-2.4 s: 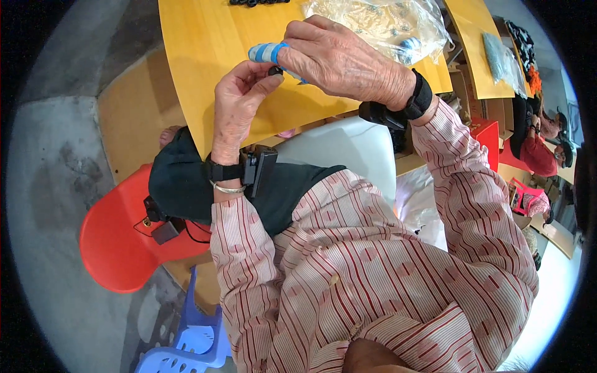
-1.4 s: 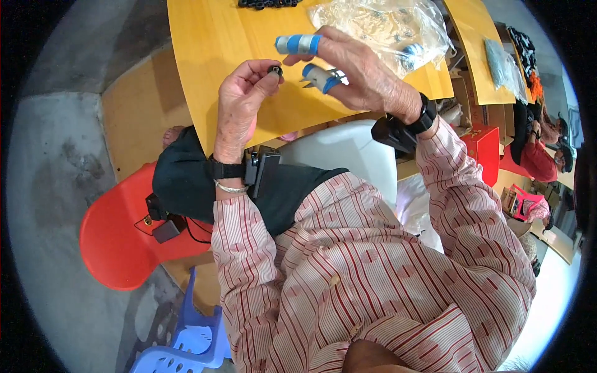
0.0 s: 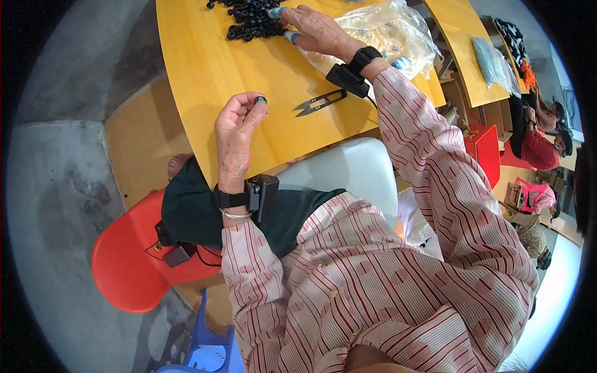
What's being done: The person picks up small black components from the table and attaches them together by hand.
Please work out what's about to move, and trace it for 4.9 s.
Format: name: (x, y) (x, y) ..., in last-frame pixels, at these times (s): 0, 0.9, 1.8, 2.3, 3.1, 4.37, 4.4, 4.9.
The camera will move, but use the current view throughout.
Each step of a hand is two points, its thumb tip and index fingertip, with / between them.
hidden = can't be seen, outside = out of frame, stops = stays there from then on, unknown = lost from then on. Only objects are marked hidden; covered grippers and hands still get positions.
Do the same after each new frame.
black plastic barrel housing: hidden (233, 99) (227, 100) (231, 100) (251, 101) (263, 104) stops
small black plastic plunger: hidden hidden (241, 108) (243, 106) (260, 93) (265, 102) (266, 103) hidden
right hand: (293, 31)/(283, 19) (250, 106)/(235, 77) (258, 104)/(243, 78) (255, 111)/(241, 80) (272, 92)/(262, 62) (280, 94)/(264, 83) stops

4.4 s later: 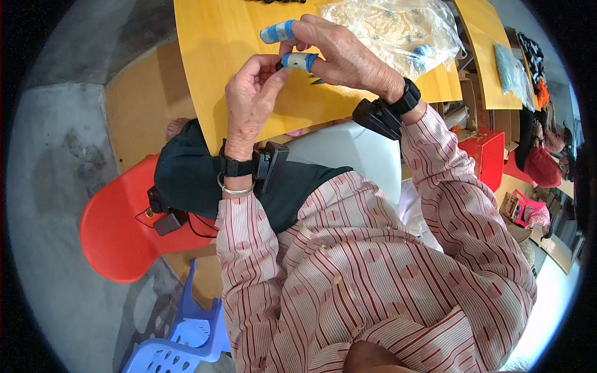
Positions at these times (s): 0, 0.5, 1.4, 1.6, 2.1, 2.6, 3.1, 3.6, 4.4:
small black plastic plunger: (283, 63) hidden hidden hidden (279, 71) (282, 72) (284, 74) stops
left hand: (286, 72)/(280, 62) (284, 73)/(279, 67) (283, 71)/(280, 65) (283, 72)/(279, 66) (274, 68)/(276, 63) (277, 69)/(280, 65) stops
right hand: (300, 56)/(286, 42) (303, 59)/(284, 42) (295, 59)/(284, 42) (302, 61)/(283, 43) (292, 77)/(281, 47) (299, 61)/(289, 35) (289, 64)/(282, 47) (304, 78)/(288, 55) (301, 82)/(293, 62)

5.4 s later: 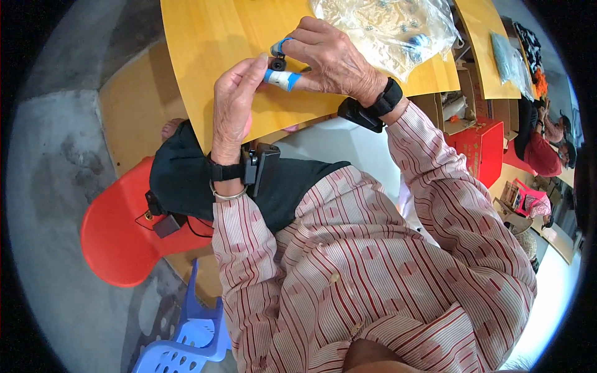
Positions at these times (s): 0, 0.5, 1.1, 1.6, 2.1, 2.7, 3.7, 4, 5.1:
black plastic barrel housing: (278, 64) (286, 70) (288, 74) (293, 76) (289, 80) hidden hidden hidden hidden
small black plastic plunger: (279, 58) (286, 63) (290, 67) (293, 70) hidden hidden hidden hidden hidden
left hand: (259, 58)/(273, 64) (308, 104)/(287, 44) (308, 107)/(290, 56) (313, 105)/(298, 54) (308, 108)/(292, 63) (271, 72)/(272, 53) (269, 66)/(273, 66) (270, 65)/(274, 66) (245, 58)/(246, 52)
right hand: (283, 77)/(288, 53) (284, 86)/(291, 57) (291, 93)/(292, 69) (297, 90)/(297, 67) (294, 96)/(294, 75) (456, 85)/(459, 77) (445, 60)/(443, 41) outside (274, 37)/(270, 20)

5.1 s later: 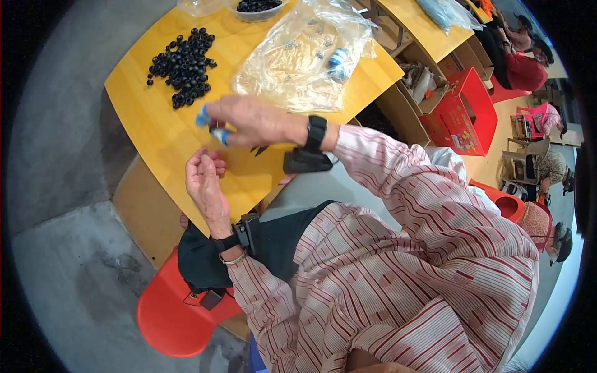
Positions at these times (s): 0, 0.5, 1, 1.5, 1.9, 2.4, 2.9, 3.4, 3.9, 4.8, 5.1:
black plastic barrel housing: hidden (217, 161) (223, 156) (223, 156) (224, 171) (215, 235) (239, 231) (247, 229) (240, 222) (258, 216) (257, 213)
small metal spring: hidden hidden hidden hidden (267, 73) (239, 188) (249, 207) (255, 212) (256, 209) (260, 218) (257, 214)
left hand: (208, 158)/(209, 151) (212, 162)/(211, 152) (218, 158)/(218, 149) (220, 160)/(219, 150) (221, 178)/(218, 162) (210, 252)/(212, 224) (246, 238)/(230, 218) (260, 229)/(241, 220) (234, 229)/(235, 212) (245, 223)/(252, 211) (248, 219)/(255, 209)
right hand: (220, 134)/(210, 122) (264, 100)/(252, 86) (312, 43)/(308, 37) (313, 47)/(310, 38) (282, 70)/(266, 51) (252, 170)/(223, 176) (261, 191)/(236, 201) (267, 197)/(244, 208) (268, 196)/(248, 203) (271, 212)/(258, 212) (275, 213)/(259, 216)

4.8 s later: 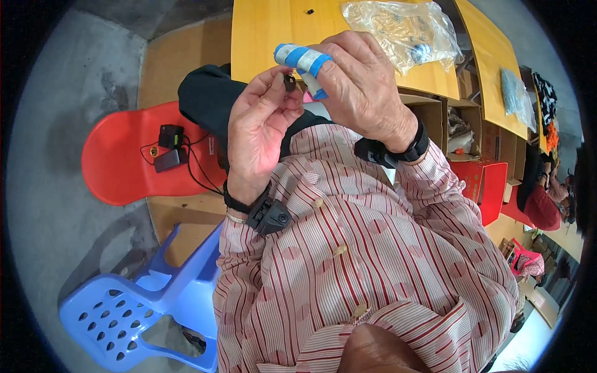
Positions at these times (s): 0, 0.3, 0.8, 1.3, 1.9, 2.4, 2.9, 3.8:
black plastic barrel housing: (289, 83) (288, 82) (287, 81) (288, 77) (294, 73) (307, 62) (283, 58) hidden
left hand: (271, 79)/(285, 77) (276, 81)/(289, 79) (275, 83)/(288, 75) (287, 78)/(290, 70) (294, 74)/(298, 69) (307, 63)/(308, 60) (285, 62)/(280, 54) (285, 81)/(282, 72)
right hand: (310, 83)/(305, 64) (311, 92)/(298, 74) (330, 79)/(316, 50) (327, 73)/(312, 42) (325, 16)/(315, 6) (322, 20)/(313, 11) (319, 46)/(319, 20) (310, 108)/(301, 74)

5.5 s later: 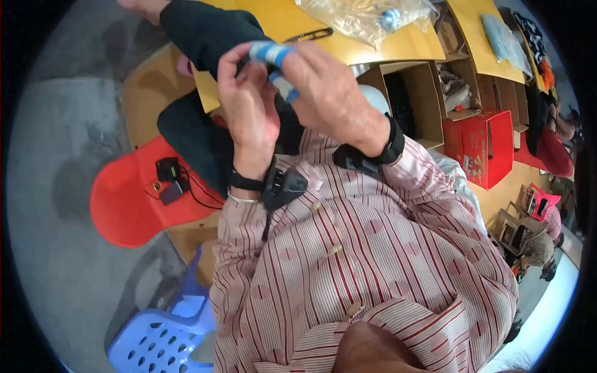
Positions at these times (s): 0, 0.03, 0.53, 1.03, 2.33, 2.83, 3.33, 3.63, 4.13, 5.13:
black plastic barrel housing: hidden hidden (268, 49) (291, 57) (303, 73) (300, 79) (304, 82) (304, 77) (304, 79) (308, 76)
black plastic plunger: hidden hidden (283, 72) (315, 63) (311, 71) (306, 77) (308, 79) hidden hidden hidden
left hand: (257, 66)/(249, 53) (256, 62)/(249, 51) (265, 55)/(261, 46) (287, 65)/(286, 52) (306, 79)/(301, 65) (304, 85)/(296, 76) (309, 88)/(302, 79) (311, 84)/(303, 76) (309, 85)/(306, 78) (314, 80)/(306, 73)
right hand: (287, 88)/(271, 62) (289, 87)/(274, 61) (295, 76)/(291, 54) (325, 72)/(322, 31) (325, 74)/(315, 50) (325, 76)/(313, 53) (334, 73)/(313, 49) (329, 73)/(314, 56) (327, 77)/(315, 58) (332, 70)/(324, 51)

